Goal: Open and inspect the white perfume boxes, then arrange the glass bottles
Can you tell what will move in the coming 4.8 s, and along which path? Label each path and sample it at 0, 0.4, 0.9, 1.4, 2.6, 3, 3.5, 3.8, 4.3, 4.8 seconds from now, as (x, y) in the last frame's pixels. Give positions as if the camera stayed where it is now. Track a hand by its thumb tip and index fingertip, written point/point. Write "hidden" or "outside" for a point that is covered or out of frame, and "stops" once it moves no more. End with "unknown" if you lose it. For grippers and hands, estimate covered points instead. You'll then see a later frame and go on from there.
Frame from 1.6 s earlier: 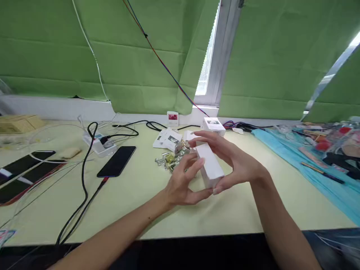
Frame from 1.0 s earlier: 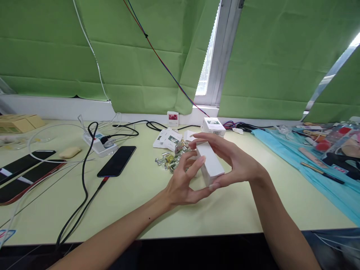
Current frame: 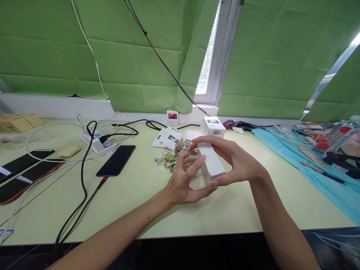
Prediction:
plain white cardboard box liner: (210, 163) (211, 163) (210, 164) (211, 164) (212, 164) (217, 158) (219, 146) (218, 143) (210, 148) (205, 152)
left hand: (214, 185)/(208, 157) (214, 186)/(208, 158) (214, 185)/(208, 159) (214, 186)/(208, 159) (213, 187)/(205, 156) (205, 185)/(201, 157) (207, 183)/(205, 159) (206, 178)/(203, 157) (208, 174)/(197, 150) (201, 168)/(199, 154)
right hand: (211, 190)/(194, 142) (210, 188)/(193, 146) (209, 186)/(193, 146) (208, 187)/(193, 146) (208, 181)/(196, 148) (221, 150)/(210, 133) (230, 119)/(217, 126) (228, 118)/(218, 126) (218, 122)/(210, 130) (212, 127)/(204, 133)

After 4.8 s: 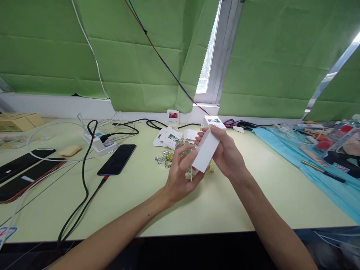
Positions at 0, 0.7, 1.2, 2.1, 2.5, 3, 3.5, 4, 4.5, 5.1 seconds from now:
plain white cardboard box liner: (205, 151) (207, 152) (204, 149) (204, 153) (203, 155) (203, 155) (203, 152) (207, 128) (214, 115) (218, 113)
white perfume box with green picture: (195, 166) (195, 166) (195, 166) (195, 166) (195, 166) (195, 166) (195, 166) (194, 156) stops
left hand: (202, 167)/(200, 153) (201, 165)/(201, 152) (197, 163)/(185, 145) (194, 164)/(183, 147) (194, 165)/(178, 144) (193, 164)/(175, 142) (194, 162)/(171, 137) (196, 157)/(195, 146) (199, 159)/(195, 146) (198, 158)/(196, 149)
right hand: (213, 126)/(205, 131) (212, 128)/(206, 131) (217, 133)/(210, 132) (218, 157)/(208, 143) (219, 166)/(207, 146) (219, 169)/(206, 147) (220, 166)/(207, 143) (219, 138)/(212, 129) (228, 122)/(216, 120) (234, 118)/(218, 118)

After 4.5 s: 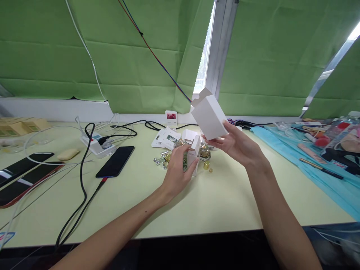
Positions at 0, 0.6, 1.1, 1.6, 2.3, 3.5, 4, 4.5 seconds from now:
plain white cardboard box liner: (209, 116) (213, 113) (218, 110) (219, 109) (208, 117) (209, 119) (213, 120) (218, 123)
white perfume box with green picture: (192, 157) (192, 157) (194, 159) (199, 165) (201, 168) (200, 175) (201, 175) (206, 175)
left hand: (196, 160)/(192, 147) (195, 159)/(192, 150) (194, 161)/(197, 155) (191, 164)/(198, 157) (191, 166)/(191, 167) (190, 159)/(189, 162) (189, 161)/(193, 163) (188, 161)/(202, 160)
right hand: (223, 121)/(211, 120) (228, 117)/(214, 118) (231, 115)/(219, 113) (234, 115)/(220, 113) (223, 121)/(208, 122) (220, 126)/(208, 124) (223, 122)/(209, 121) (221, 128)/(212, 117)

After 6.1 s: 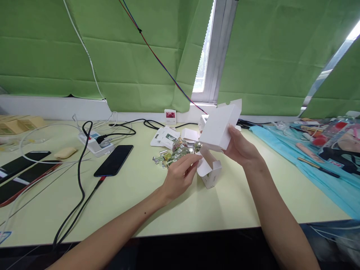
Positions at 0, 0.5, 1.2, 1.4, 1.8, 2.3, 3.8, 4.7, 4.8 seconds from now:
plain white cardboard box liner: (220, 126) (219, 128) (220, 127) (220, 128) (218, 130) (215, 132) (209, 139) stops
white perfume box with green picture: (209, 170) (210, 170) (200, 164) (200, 167) stops
left hand: (196, 163)/(203, 161) (202, 169)/(205, 163) (205, 170)/(201, 160) (204, 168)/(202, 159) (201, 166)/(202, 159) stops
right hand: (226, 123)/(212, 121) (221, 127)/(209, 124) (222, 125)/(209, 121) (221, 127)/(209, 122) (216, 129)/(208, 121) (212, 132)/(206, 127) (205, 148)/(204, 129) (204, 150)/(202, 131) (204, 150)/(202, 132)

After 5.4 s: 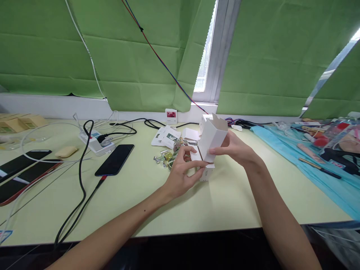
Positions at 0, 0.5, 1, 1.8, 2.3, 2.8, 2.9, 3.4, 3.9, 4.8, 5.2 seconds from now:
plain white cardboard box liner: (212, 139) (212, 139) (213, 140) (211, 140) (210, 142) (208, 145) (207, 146) (208, 146) (209, 148) (211, 151) (211, 151)
left hand: (202, 167)/(209, 165) (202, 167)/(209, 167) (202, 167)/(209, 167) (203, 167)/(208, 164) (202, 168)/(209, 165) (202, 168)/(204, 162) (203, 169)/(202, 156) (203, 168)/(204, 142) (204, 169)/(207, 145) (204, 171)/(211, 150) (204, 171)/(210, 147)
right hand: (209, 151)/(206, 131) (209, 152)/(206, 131) (210, 153)/(206, 132) (207, 156)/(205, 131) (206, 159)/(203, 135) (206, 161)/(203, 131) (206, 163)/(203, 132) (206, 163)/(202, 130) (207, 152)/(204, 128) (209, 157)/(200, 136) (210, 156)/(203, 135)

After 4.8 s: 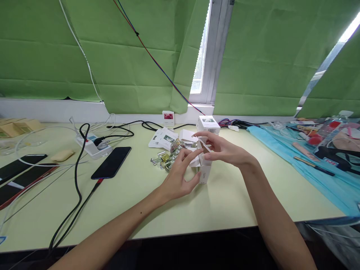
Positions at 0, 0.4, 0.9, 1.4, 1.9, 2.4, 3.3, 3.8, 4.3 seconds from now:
left hand: (198, 172)/(204, 151) (198, 171)/(203, 148) (200, 170)/(202, 149) (200, 169)/(201, 150) (199, 169)/(200, 152) (199, 169)/(199, 154) (200, 169)/(200, 156) stops
right hand: (202, 157)/(193, 138) (203, 157)/(196, 136) (206, 159)/(201, 135) (206, 160)/(203, 136) (206, 160)/(204, 138) (205, 159)/(205, 139) (206, 161)/(205, 141) stops

